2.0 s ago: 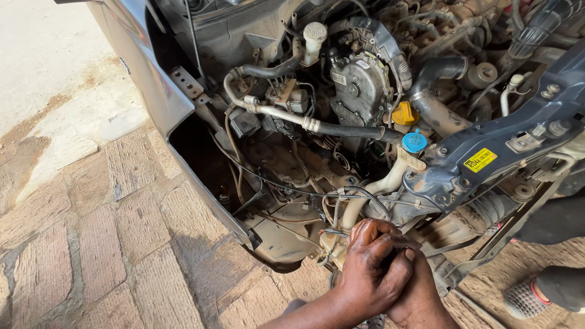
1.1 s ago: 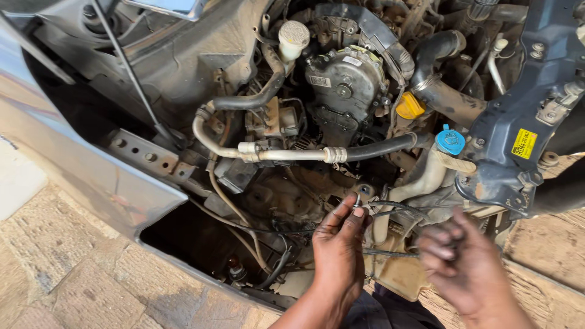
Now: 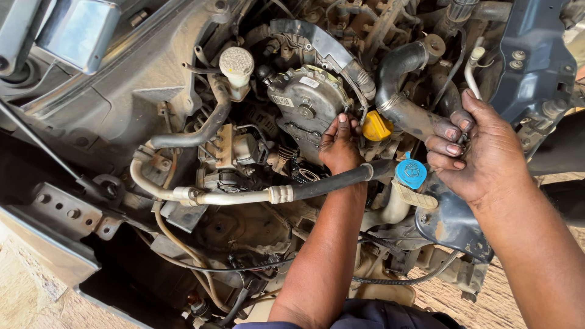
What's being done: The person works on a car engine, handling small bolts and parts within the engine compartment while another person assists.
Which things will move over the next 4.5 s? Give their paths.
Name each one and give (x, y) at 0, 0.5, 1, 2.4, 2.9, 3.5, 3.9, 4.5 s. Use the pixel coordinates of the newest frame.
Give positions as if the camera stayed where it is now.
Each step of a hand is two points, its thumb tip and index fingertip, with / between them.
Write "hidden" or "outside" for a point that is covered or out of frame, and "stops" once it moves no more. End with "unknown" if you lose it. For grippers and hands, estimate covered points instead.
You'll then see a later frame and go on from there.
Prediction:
handful of small metal bolts: (463, 140) (465, 141) (468, 139) hidden (368, 141) (310, 217) (268, 272) (206, 190)
left hand: (342, 117)/(343, 118) (344, 110)/(350, 116) (346, 109)/(350, 113) (344, 111)/(347, 112) (329, 130)/(339, 129) (292, 227)/(313, 239) (245, 227)/(261, 253) (188, 129)/(206, 171)
right hand: (472, 90)/(473, 129) (473, 90)/(473, 128) (481, 88)/(477, 125) (391, 113)/(392, 130) (345, 116)/(355, 124) (293, 263)/(280, 260) (331, 214)/(333, 209) (339, 124)/(341, 128)

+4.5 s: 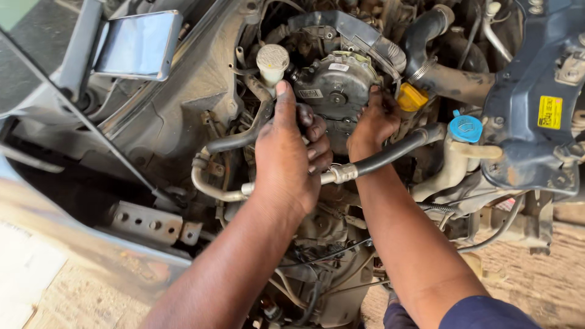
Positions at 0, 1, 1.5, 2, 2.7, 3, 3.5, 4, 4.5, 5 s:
left hand: (282, 83)/(302, 122) (238, 105)/(258, 130) (244, 107)/(267, 132) (245, 107)/(270, 133) (245, 103)/(269, 131) stops
right hand: (375, 88)/(377, 93) (374, 88)/(368, 95) (377, 87)/(372, 97) (335, 100)/(322, 109) (335, 110)/(352, 111) (371, 94)/(374, 99) (374, 91)/(372, 100) (376, 88)/(376, 100) stops

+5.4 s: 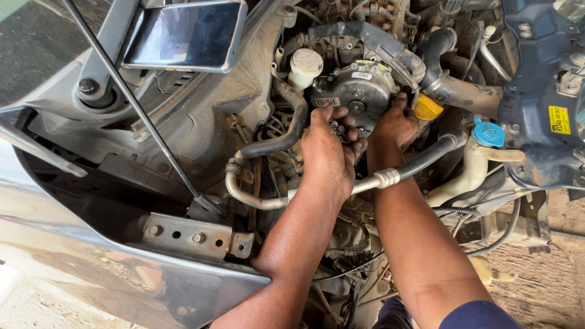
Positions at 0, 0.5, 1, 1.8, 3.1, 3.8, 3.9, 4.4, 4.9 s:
left hand: (326, 107)/(342, 115) (326, 107)/(350, 110) (339, 105)/(359, 114) (325, 103)/(353, 115) stops
right hand: (402, 93)/(397, 104) (404, 95)/(397, 105) (398, 164)/(411, 151) (395, 87)/(394, 81) (383, 78)/(399, 83) (381, 77)/(391, 86) (376, 79)/(388, 86) (379, 77)/(391, 86) (379, 76)/(395, 85)

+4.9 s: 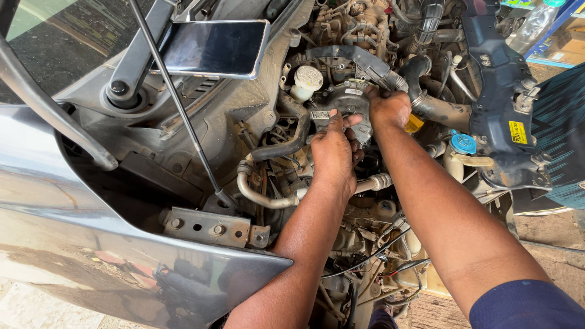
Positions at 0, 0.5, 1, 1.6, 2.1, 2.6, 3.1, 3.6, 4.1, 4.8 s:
left hand: (333, 109)/(362, 121) (334, 110)/(362, 121) (333, 110)/(361, 121) (333, 111)/(361, 121) (333, 111)/(362, 121) (332, 110)/(360, 121) (331, 111)/(359, 121) (332, 111)/(359, 122) (333, 109)/(351, 117) (329, 105)/(351, 122)
right hand: (373, 91)/(387, 99) (371, 91)/(381, 99) (374, 90)/(386, 97) (374, 90)/(385, 97) (374, 91)/(387, 98) (374, 90)/(385, 97) (376, 89)/(385, 96) (370, 92)/(382, 96) (355, 137)/(352, 118) (349, 92)/(352, 84)

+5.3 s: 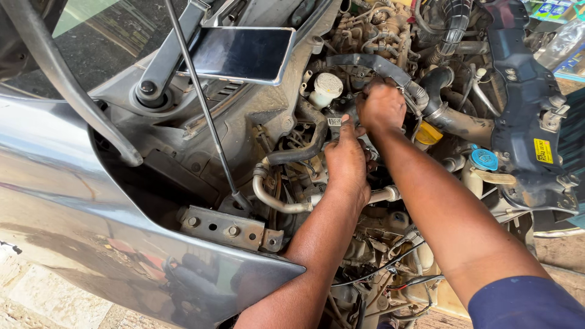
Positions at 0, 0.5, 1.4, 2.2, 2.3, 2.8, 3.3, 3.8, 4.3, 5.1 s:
left hand: (345, 117)/(368, 132) (330, 118)/(348, 136) (320, 109)/(344, 124) (335, 124)/(364, 135) (335, 124)/(364, 135) (338, 125)/(367, 137) (337, 127)/(366, 137) (338, 128)/(364, 139) (346, 140)/(357, 135) (348, 137)/(356, 130)
right hand: (358, 99)/(371, 98) (356, 103)/(358, 106) (343, 99)/(346, 95) (352, 99)/(373, 94) (353, 101)/(373, 97) (353, 105)/(379, 95) (354, 104)/(379, 93) (354, 103)/(376, 97) (354, 101)/(366, 99) (362, 96)/(369, 93)

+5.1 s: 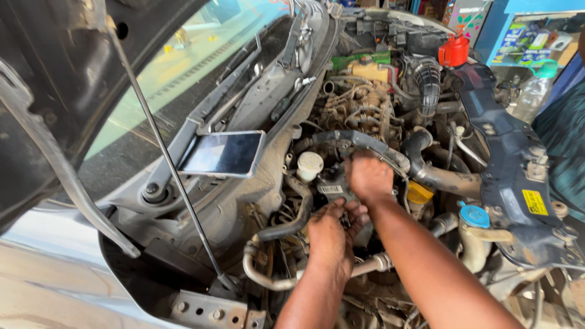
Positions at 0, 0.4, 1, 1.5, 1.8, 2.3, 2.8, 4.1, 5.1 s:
small steel bolt: hidden hidden hidden (369, 195) (366, 202) (411, 184) (474, 159) hidden hidden
left hand: (338, 206)/(345, 199) (341, 199)/(350, 195) (339, 197)/(357, 204) (341, 201)/(352, 204) (364, 200)/(364, 202) (417, 192)/(407, 197) (478, 178)/(462, 181) (325, 177)/(324, 181) (329, 178)/(328, 181)
right hand: (353, 163)/(360, 158) (362, 205)/(357, 196) (356, 216)/(350, 203) (375, 187)/(377, 181) (377, 194)/(376, 187) (421, 192)/(399, 192) (446, 164)/(438, 170) (400, 151)/(428, 161) (396, 157)/(423, 167)

